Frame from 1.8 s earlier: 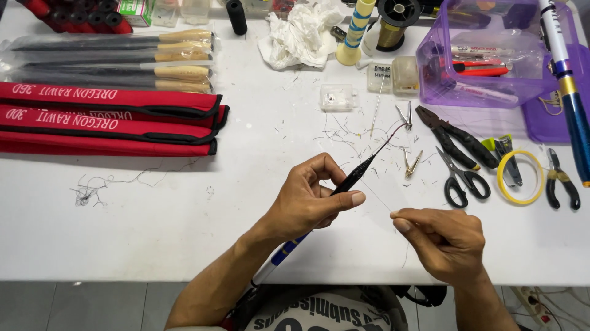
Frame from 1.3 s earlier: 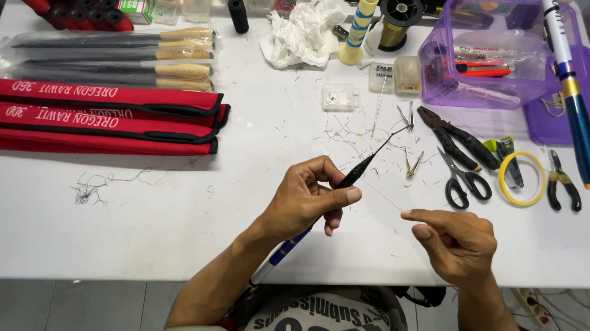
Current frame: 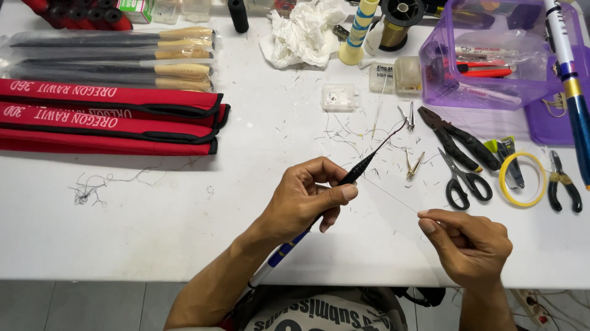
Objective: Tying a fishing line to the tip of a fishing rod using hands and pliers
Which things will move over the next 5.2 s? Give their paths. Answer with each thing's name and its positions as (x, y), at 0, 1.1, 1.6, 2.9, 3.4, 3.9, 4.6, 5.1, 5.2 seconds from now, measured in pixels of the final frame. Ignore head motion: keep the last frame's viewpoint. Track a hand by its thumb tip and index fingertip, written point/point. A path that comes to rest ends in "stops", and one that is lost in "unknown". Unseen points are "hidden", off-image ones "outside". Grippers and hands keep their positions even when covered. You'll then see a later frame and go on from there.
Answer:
left hand: (353, 190)/(343, 188) (354, 195)/(340, 182) (351, 190)/(341, 185) (345, 180)/(358, 186) (351, 185)/(356, 186) (357, 192)/(358, 181) (358, 193)/(361, 181) (367, 192)/(364, 187) (368, 191)/(364, 187)
right hand: (424, 220)/(427, 215) (428, 216)/(432, 212) (429, 214)/(433, 210) (426, 211)/(429, 207) (419, 210)/(423, 206) (418, 209)/(424, 205) (420, 213)/(424, 210) (403, 204)/(405, 201) (400, 204)/(400, 201)

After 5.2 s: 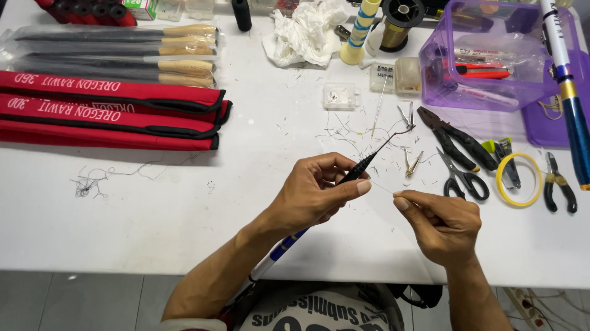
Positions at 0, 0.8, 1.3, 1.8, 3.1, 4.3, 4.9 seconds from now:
blue and white telescopic fishing rod: (267, 263) (258, 255) (245, 234) (249, 227) (250, 215) stops
long thin metal needle: (378, 111) (378, 111) (380, 91) (365, 100) (364, 113) (344, 129) (347, 126)
thin fishing line: (382, 188) (358, 165) hidden hidden hidden hidden hidden
left hand: (367, 185)/(363, 181) (348, 157)/(346, 159) (323, 130)/(322, 133) (328, 126)/(328, 129) (321, 119)/(322, 123) (327, 117)/(323, 131) (326, 117)/(323, 131)
right hand: (398, 199)/(398, 196) (378, 165)/(373, 163) (375, 101)/(383, 109) (371, 106)/(370, 109) (358, 112)/(356, 116) (358, 142)/(361, 138) (362, 140)/(366, 136)

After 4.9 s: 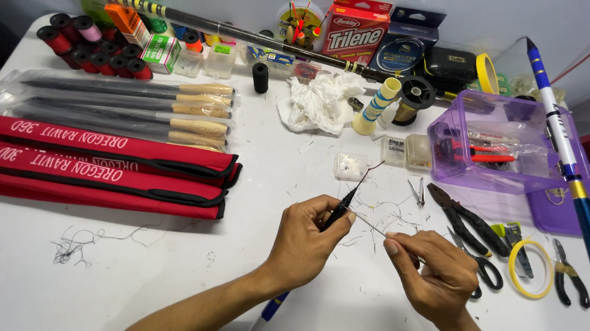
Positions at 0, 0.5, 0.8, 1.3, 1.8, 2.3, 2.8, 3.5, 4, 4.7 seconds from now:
blue and white telescopic fishing rod: (261, 324) (261, 323) (261, 325) (259, 330) outside outside outside outside stops
long thin metal needle: (378, 231) (379, 232) (381, 232) (392, 201) (400, 217) (400, 222) (444, 244) (439, 302) (432, 291) (468, 271)
left hand: (353, 213)/(349, 228) (354, 214)/(350, 229) (354, 215)/(350, 229) (349, 214)/(351, 216) (360, 213)/(359, 213) (366, 216)/(364, 215) (373, 224)/(373, 221) (368, 235)/(368, 217) (372, 245)/(372, 224) (368, 244)/(370, 226)
right hand: (390, 240)/(394, 237) (391, 242)/(395, 238) (394, 242)/(398, 238) (392, 199)/(393, 201) (381, 194)/(382, 195) (380, 196)/(381, 197) (427, 218)/(428, 220) (432, 266)/(435, 264) (424, 258)/(427, 259) (448, 236)/(447, 234)

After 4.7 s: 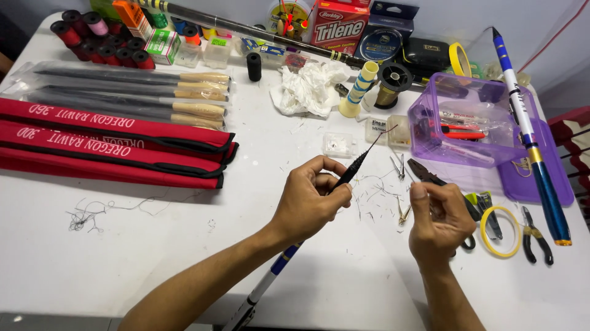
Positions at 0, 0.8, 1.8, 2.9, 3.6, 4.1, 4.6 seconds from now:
blue and white telescopic fishing rod: (266, 281) (249, 299) (254, 308) (253, 313) stops
gold nail clipper: (404, 214) (404, 214) hidden (362, 221) (355, 225) stops
long thin metal needle: (409, 178) (340, 187) (345, 181) stops
left hand: (347, 193)/(349, 180) (326, 189)/(330, 196) (335, 199)/(333, 199) (344, 230)/(343, 229) (345, 234)/(343, 230) stops
right hand: (416, 187)/(415, 187) (342, 171)/(351, 179) (400, 196)/(406, 202) (356, 236)/(382, 216) (348, 243)/(373, 231) stops

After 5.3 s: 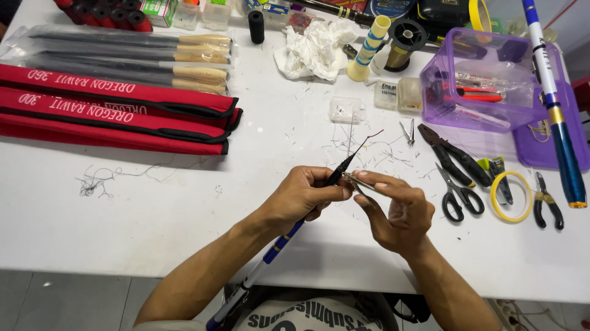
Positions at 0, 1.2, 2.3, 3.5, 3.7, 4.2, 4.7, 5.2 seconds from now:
blue and white telescopic fishing rod: (257, 270) (256, 274) (265, 269) (279, 264) (277, 264) (270, 267) stops
gold nail clipper: (359, 184) (381, 213) stops
left hand: (351, 194)/(347, 191) (332, 177)/(336, 170) (311, 144)/(321, 160) (318, 214)/(330, 195) (320, 208)/(332, 188) (325, 205)/(335, 182) stops
right hand: (357, 198)/(377, 186) (395, 180)/(398, 169) (327, 175)/(328, 181) (365, 162)/(364, 146) (358, 170)/(351, 156) (347, 182)/(331, 175) (346, 186)/(330, 177) (351, 180)/(338, 174)

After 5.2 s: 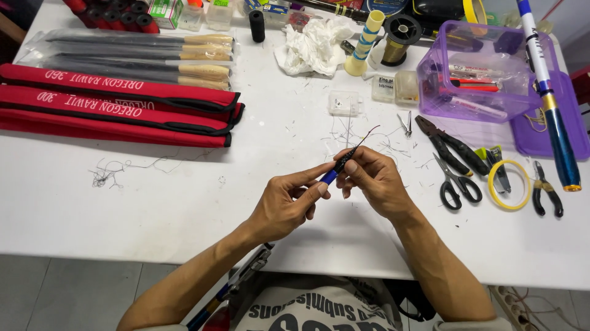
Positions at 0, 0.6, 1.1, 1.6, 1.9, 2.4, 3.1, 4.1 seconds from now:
blue and white telescopic fishing rod: (267, 246) (263, 245) (247, 240) (215, 211) (208, 203) (226, 201) (237, 201) (241, 200)
gold nail clipper: (375, 191) (375, 191) (375, 191) (375, 191) (375, 191) (387, 198) hidden (417, 197)
left hand: (323, 186)/(331, 164) (323, 192)/(337, 173) (313, 198)/(330, 181) (300, 183)/(321, 169) (300, 181)/(321, 169) (319, 190)/(339, 183) (328, 202)/(333, 185) (332, 198)/(334, 190)
right hand: (347, 163)/(334, 158) (355, 170)/(348, 162) (360, 183)/(349, 160) (426, 129)/(378, 129) (387, 172)/(388, 163) (387, 209)/(392, 205) (362, 199)/(364, 178) (350, 198)/(349, 190)

